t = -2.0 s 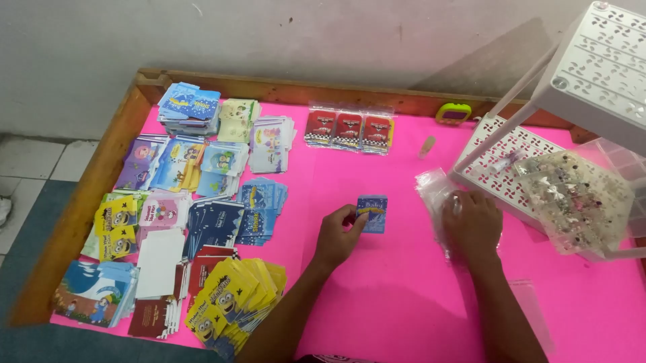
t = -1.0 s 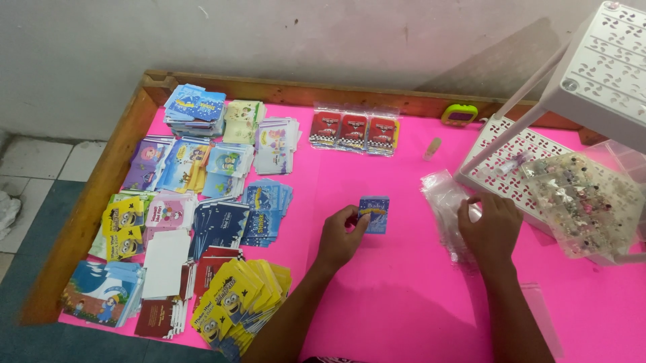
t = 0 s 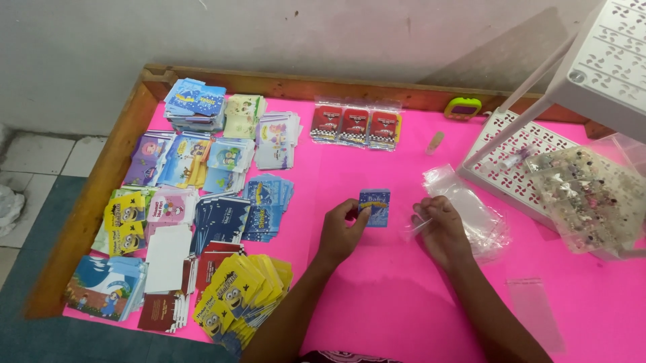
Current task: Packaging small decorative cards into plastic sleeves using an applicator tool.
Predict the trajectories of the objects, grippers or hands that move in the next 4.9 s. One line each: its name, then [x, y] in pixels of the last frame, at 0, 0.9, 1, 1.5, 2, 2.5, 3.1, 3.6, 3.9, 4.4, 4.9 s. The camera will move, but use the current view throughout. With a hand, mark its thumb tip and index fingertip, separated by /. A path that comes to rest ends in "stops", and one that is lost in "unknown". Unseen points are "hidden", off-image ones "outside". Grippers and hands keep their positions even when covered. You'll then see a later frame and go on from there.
blue starry card envelope: [374, 208] [383, 215] [382, 215] [395, 229] [380, 210] [393, 221] [408, 210] [406, 210] [410, 207] [397, 248] [418, 199]
clear plastic sleeve: [426, 222] [423, 207] [424, 204] [409, 204] [394, 214] [392, 231] [373, 202] [366, 207] [368, 205] [379, 227] [381, 231]
left hand: [369, 210]/[368, 213] [379, 216]/[380, 218] [380, 215]/[381, 218] [389, 229]/[391, 230] [374, 211]/[377, 212] [387, 224]/[386, 219] [366, 207]/[360, 186] [366, 207]/[354, 185] [369, 205]/[366, 193] [376, 210]/[386, 218] [384, 215]/[388, 213]
right hand: [428, 210]/[433, 208] [430, 205]/[435, 201] [431, 205]/[437, 201] [406, 221]/[424, 208] [400, 229]/[409, 210] [403, 220]/[402, 216] [416, 207]/[413, 210] [416, 208]/[414, 210] [422, 206]/[420, 207] [407, 238]/[407, 237] [432, 198]/[432, 201]

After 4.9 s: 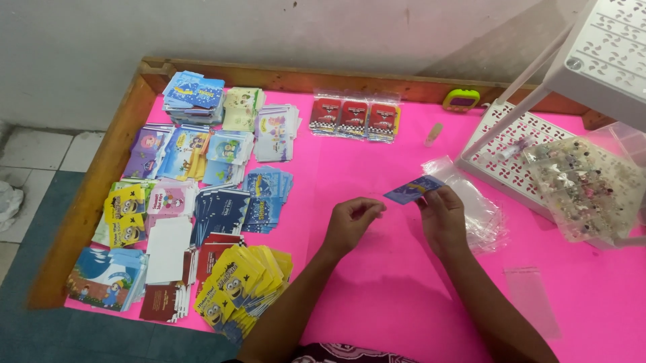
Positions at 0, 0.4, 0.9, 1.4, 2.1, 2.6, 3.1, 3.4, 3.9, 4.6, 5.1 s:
blue starry card envelope: [414, 190] [403, 190] [388, 204] [391, 210] [389, 214] [382, 225] [348, 162] [329, 118] stops
clear plastic sleeve: [378, 222] [377, 222] [382, 217] [385, 219] [386, 215] [383, 220] [348, 158] [329, 113] stops
left hand: [381, 207]/[385, 204] [382, 208]/[386, 204] [382, 210]/[385, 208] [388, 214]/[387, 219] [381, 207]/[382, 202] [380, 210]/[380, 206] [337, 149]/[334, 144] [318, 115]/[315, 109] [412, 327]/[418, 333] [250, 229]/[238, 222] [282, 219]/[273, 214]
right hand: [429, 190]/[428, 192] [418, 193]/[417, 196] [399, 210]/[405, 188] [399, 213]/[407, 191] [389, 215]/[395, 201] [391, 215]/[392, 206] [401, 211]/[406, 187] [401, 212]/[409, 187] [403, 199]/[408, 177] [401, 208]/[407, 185] [400, 209]/[404, 187]

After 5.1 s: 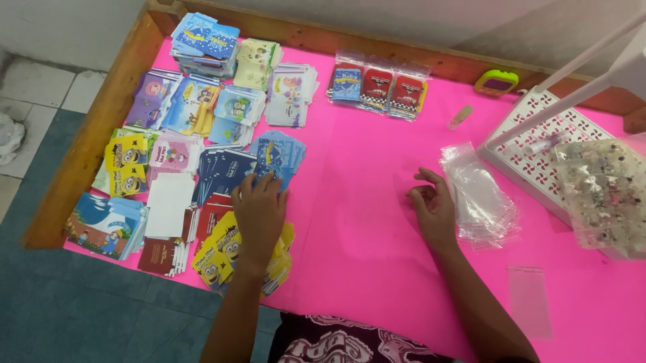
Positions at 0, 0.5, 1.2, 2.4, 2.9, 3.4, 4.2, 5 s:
blue starry card envelope: [274, 163] [281, 148] [394, 204] [385, 176] [385, 178] [383, 178] [378, 178] [405, 182]
left hand: [287, 188]/[279, 181] [274, 171]/[272, 166] [385, 172]/[378, 160] [383, 201]/[384, 190] [379, 200]/[379, 191] [369, 199]/[377, 193] [379, 208]/[391, 200] [382, 202]/[380, 199]
right hand: [414, 192]/[421, 170] [414, 194]/[421, 173] [407, 202]/[404, 196] [388, 200]/[395, 194] [387, 200]/[395, 191] [395, 200]/[396, 191] [402, 202]/[398, 196] [401, 203]/[398, 200]

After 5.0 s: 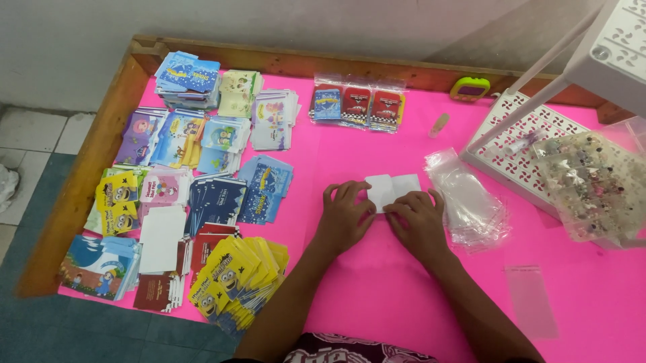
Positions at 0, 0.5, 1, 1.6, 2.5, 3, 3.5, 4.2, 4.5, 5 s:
blue starry card envelope: [392, 193] [392, 201] [392, 201] [393, 201] [391, 196] [391, 198] [391, 197] [383, 203] stops
left hand: [372, 215]/[370, 211] [370, 219]/[366, 216] [375, 217]/[365, 192] [371, 217]/[366, 199] [370, 213]/[366, 209] [370, 215]/[366, 194] [370, 216]/[363, 189] [371, 218]/[368, 196] [372, 215]/[367, 202] [376, 211]/[368, 204]
right hand: [391, 213]/[387, 210] [383, 222]/[379, 213] [382, 217]/[383, 207] [391, 219]/[385, 211] [400, 212]/[388, 208] [399, 212]/[389, 207] [398, 208]/[419, 190] [392, 214]/[391, 189] [383, 218]/[379, 207] [383, 219]/[378, 205]

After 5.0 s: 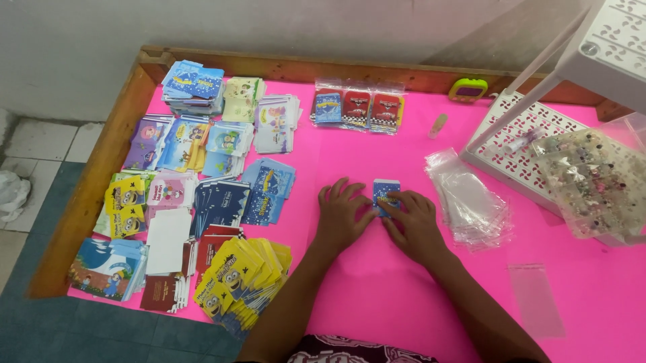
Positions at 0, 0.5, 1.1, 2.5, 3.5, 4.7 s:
blue starry card envelope: [387, 199] [387, 199] [387, 199] [386, 201] [379, 202] [380, 210]
left hand: [377, 211]/[369, 204] [376, 211]/[378, 201] [375, 213]/[379, 201] [387, 210]/[391, 196] [380, 205]/[373, 197] [385, 215]/[375, 199]
right hand: [385, 219]/[379, 205] [396, 210]/[385, 200] [402, 210]/[401, 201] [398, 214]/[397, 198] [385, 222]/[383, 205] [392, 211]/[389, 209]

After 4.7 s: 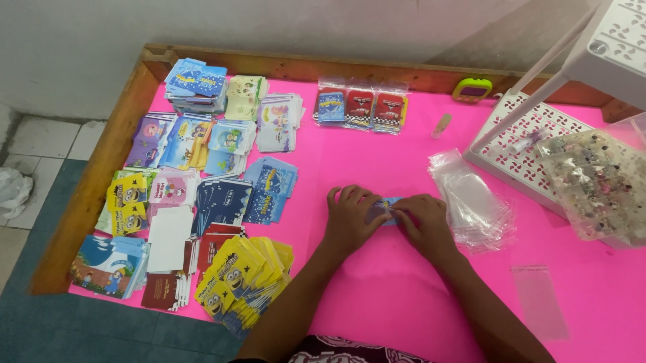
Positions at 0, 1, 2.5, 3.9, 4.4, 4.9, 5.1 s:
small translucent glue applicator: [441, 125] [441, 125] [428, 193] [418, 206] [395, 223] [402, 228] [401, 226]
left hand: [388, 215]/[379, 199] [373, 208]/[373, 203] [375, 196]/[368, 196] [374, 206]/[371, 201] stops
right hand: [396, 212]/[392, 209] [421, 185]/[435, 157] [420, 192]/[423, 173] [409, 203]/[408, 195] [387, 231]/[385, 217] [381, 238]/[386, 223] [381, 237]/[386, 223]

